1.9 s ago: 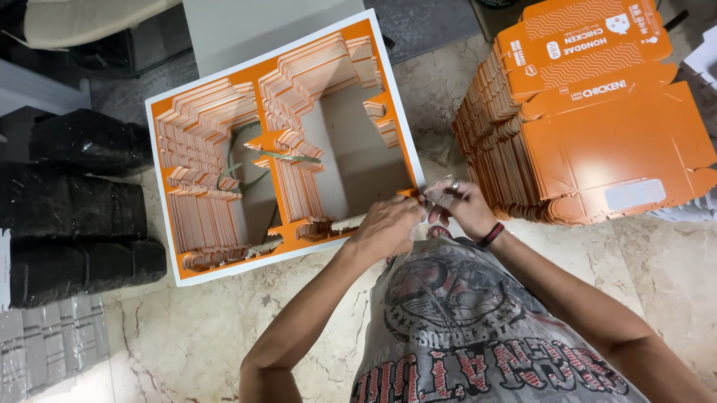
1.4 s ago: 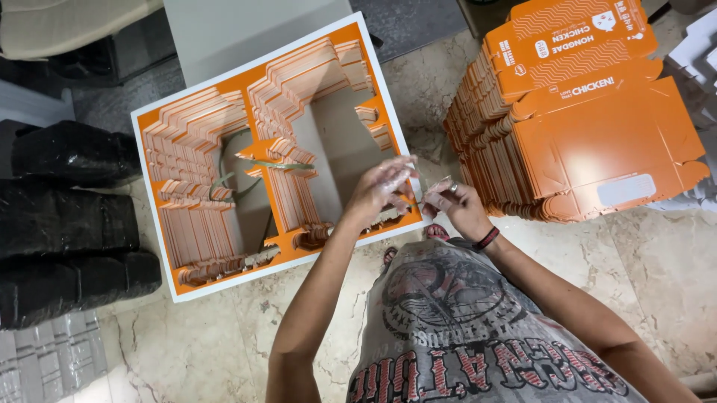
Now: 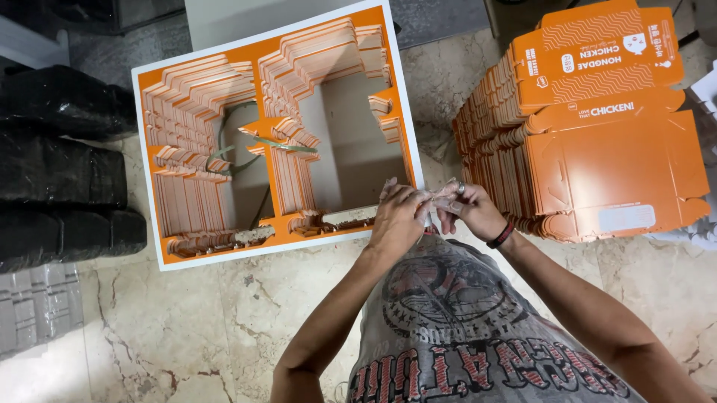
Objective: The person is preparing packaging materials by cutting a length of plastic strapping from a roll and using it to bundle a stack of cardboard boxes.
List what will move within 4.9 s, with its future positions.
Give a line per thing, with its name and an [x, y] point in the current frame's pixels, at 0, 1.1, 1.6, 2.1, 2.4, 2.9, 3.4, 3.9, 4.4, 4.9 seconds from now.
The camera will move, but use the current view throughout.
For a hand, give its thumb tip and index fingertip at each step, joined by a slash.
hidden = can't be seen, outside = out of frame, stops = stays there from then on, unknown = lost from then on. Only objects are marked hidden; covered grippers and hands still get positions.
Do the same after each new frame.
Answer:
green plastic strap: [432, 198] [396, 183] [396, 183] [396, 183] [396, 183] [396, 183] [396, 183] hidden hidden hidden
green plastic strap: [276, 144] [276, 144] [274, 137] [248, 143] [314, 123] [279, 179] [297, 216] [317, 176] [345, 175] [346, 198]
left hand: [428, 205]/[431, 197] [220, 159]/[221, 133] [153, 180]/[141, 156] [227, 153]/[209, 124] [223, 175]/[239, 150] [143, 251]/[155, 243] [186, 258]/[202, 254] [142, 233]/[144, 227] [254, 245]/[262, 242] [262, 241]/[270, 239]
right hand: [439, 202]/[435, 200] [404, 177]/[413, 154] [277, 149]/[277, 141] [215, 147]/[194, 128] [283, 71]/[267, 34] [422, 76]/[422, 53] [196, 256]/[189, 234] [238, 198]/[245, 198] [252, 232]/[260, 230] [247, 235]/[255, 231]

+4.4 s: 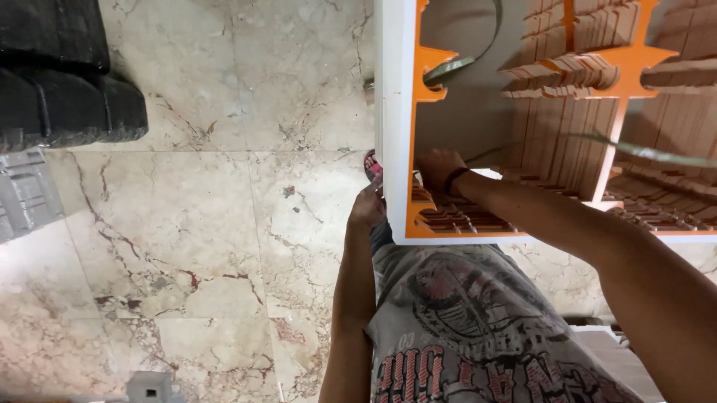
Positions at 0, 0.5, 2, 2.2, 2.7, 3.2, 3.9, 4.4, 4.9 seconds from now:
green plastic strap: [588, 138] [546, 156] [421, 250] [400, 229] [420, 243] [418, 234] [394, 221] [398, 207] [395, 204]
left hand: [377, 181]/[385, 178] [393, 181]/[400, 178] [380, 275]/[383, 265] [394, 249]/[405, 248] [404, 250]/[407, 255] [416, 262]/[420, 256] [395, 255]/[398, 237] [394, 201]/[410, 193] [408, 190]/[405, 192]
right hand: [424, 181]/[431, 180] [415, 183]/[421, 178] [449, 243]/[441, 253] [433, 256]/[422, 264] [441, 252]/[426, 257] [396, 205]/[411, 217] [376, 191]/[378, 201] [411, 221]/[414, 235] [407, 224]/[416, 224]

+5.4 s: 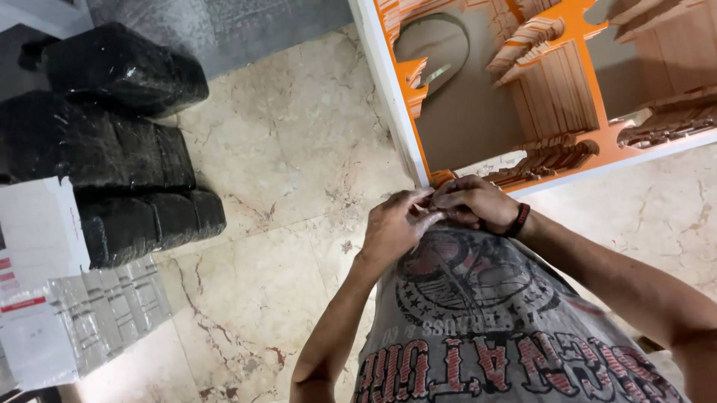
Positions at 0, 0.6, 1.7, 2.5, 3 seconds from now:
left hand: [442, 218]/[432, 194] [442, 213]/[443, 213] [429, 213]/[428, 224] [423, 220]/[427, 223] [413, 223]/[411, 231]
right hand: [437, 205]/[436, 210] [447, 201]/[460, 211] [445, 207]/[455, 218] [451, 203]/[461, 205] [454, 199]/[461, 201]

